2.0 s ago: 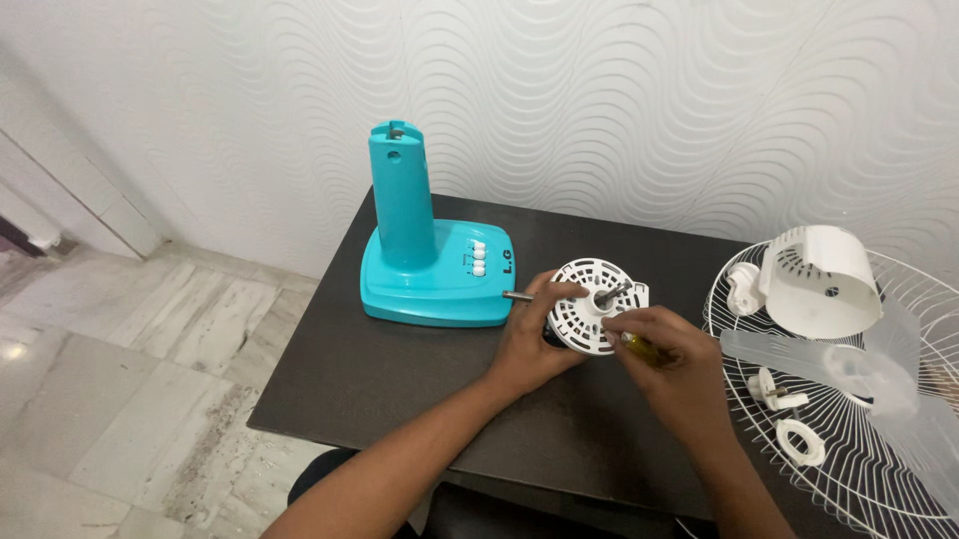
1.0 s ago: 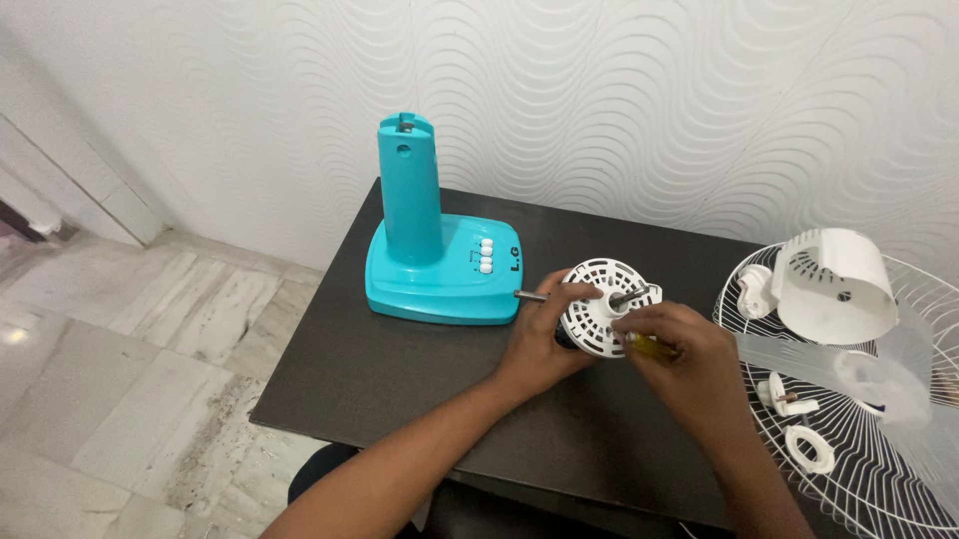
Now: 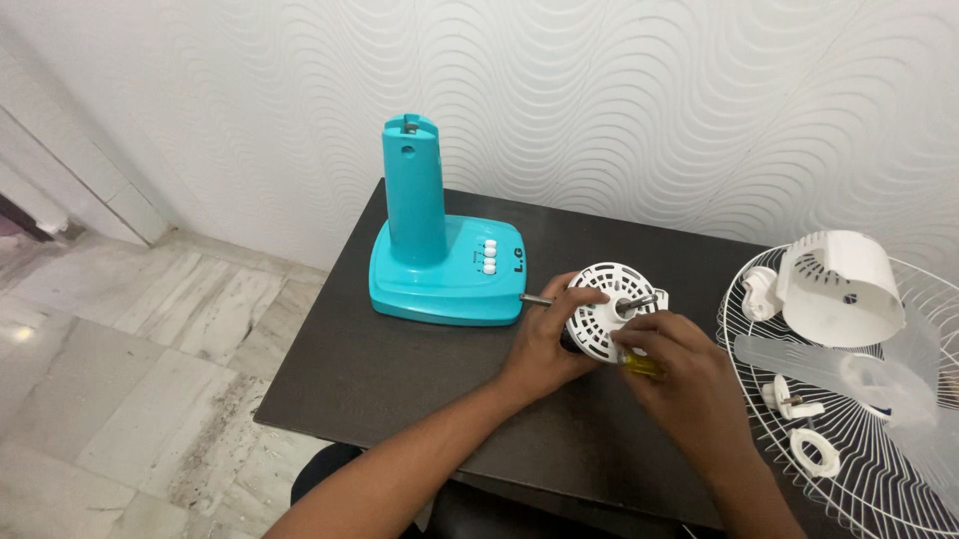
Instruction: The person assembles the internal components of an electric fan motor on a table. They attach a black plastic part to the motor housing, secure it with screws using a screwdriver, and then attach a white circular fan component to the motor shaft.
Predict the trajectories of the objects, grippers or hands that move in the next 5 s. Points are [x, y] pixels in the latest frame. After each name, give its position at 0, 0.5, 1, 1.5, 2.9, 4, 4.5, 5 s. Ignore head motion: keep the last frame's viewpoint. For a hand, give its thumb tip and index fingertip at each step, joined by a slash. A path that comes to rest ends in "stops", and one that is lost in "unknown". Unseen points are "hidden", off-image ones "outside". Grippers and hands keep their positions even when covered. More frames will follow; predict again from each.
yellow-handled screwdriver: [640, 364] [642, 357] [648, 349] [704, 327] [662, 323] [646, 324] stops
right hand: [620, 365]/[617, 334] [621, 356]/[619, 333] [617, 349]/[629, 338] [683, 323]/[664, 317] [674, 328]/[695, 289] [664, 319]/[680, 301] [676, 307]/[682, 286] [665, 310]/[679, 287]

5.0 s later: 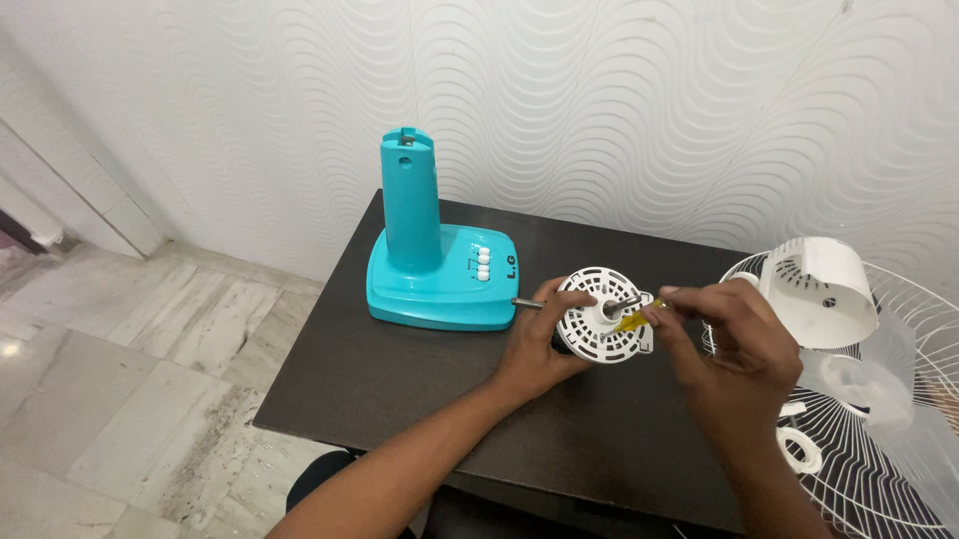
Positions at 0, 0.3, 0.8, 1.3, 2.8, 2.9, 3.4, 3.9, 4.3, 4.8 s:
yellow-handled screwdriver: [634, 319] [632, 319] [629, 322] [628, 324] [625, 316] [625, 317] [627, 312] [634, 325] [642, 359] [636, 348]
right hand: [656, 310]/[668, 287] [655, 315]/[662, 294] [647, 313]/[659, 296] [638, 324]/[655, 308] [638, 322]/[649, 292] [635, 325]/[649, 294] [642, 315]/[644, 283] [632, 328]/[651, 313] [633, 379]/[643, 347] [641, 360]/[672, 358]

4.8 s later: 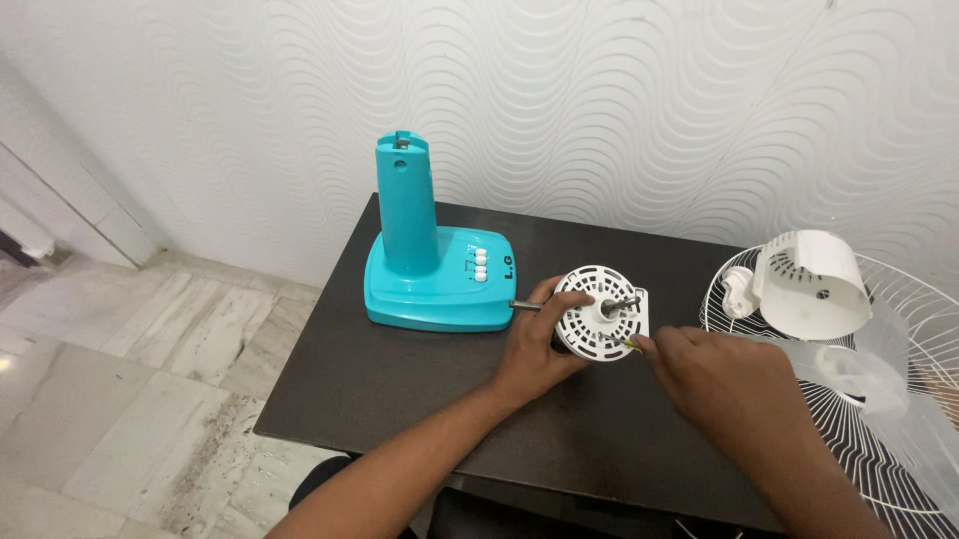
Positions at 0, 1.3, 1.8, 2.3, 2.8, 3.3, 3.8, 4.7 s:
fan motor with white round vented cover: [598, 314] [598, 316] [606, 333] [604, 339] [607, 346] [614, 361] [620, 371] [621, 373]
yellow-handled screwdriver: [634, 346] [628, 351] [633, 370] [635, 387] [635, 395] [658, 422] [650, 423] [648, 424]
left hand: [599, 355]/[589, 298] [600, 357]/[591, 303] [603, 372]/[607, 327] [600, 369]/[614, 339] [605, 375]/[621, 350] [610, 388]/[625, 364] [616, 396]/[630, 377] [610, 389]/[637, 381]
right hand: [640, 358]/[670, 354] [645, 382]/[642, 355] [657, 401]/[645, 374] [634, 401]/[641, 390] [645, 397]/[637, 417] [650, 435]/[651, 405] [647, 447]/[646, 415] [660, 419]/[647, 447]

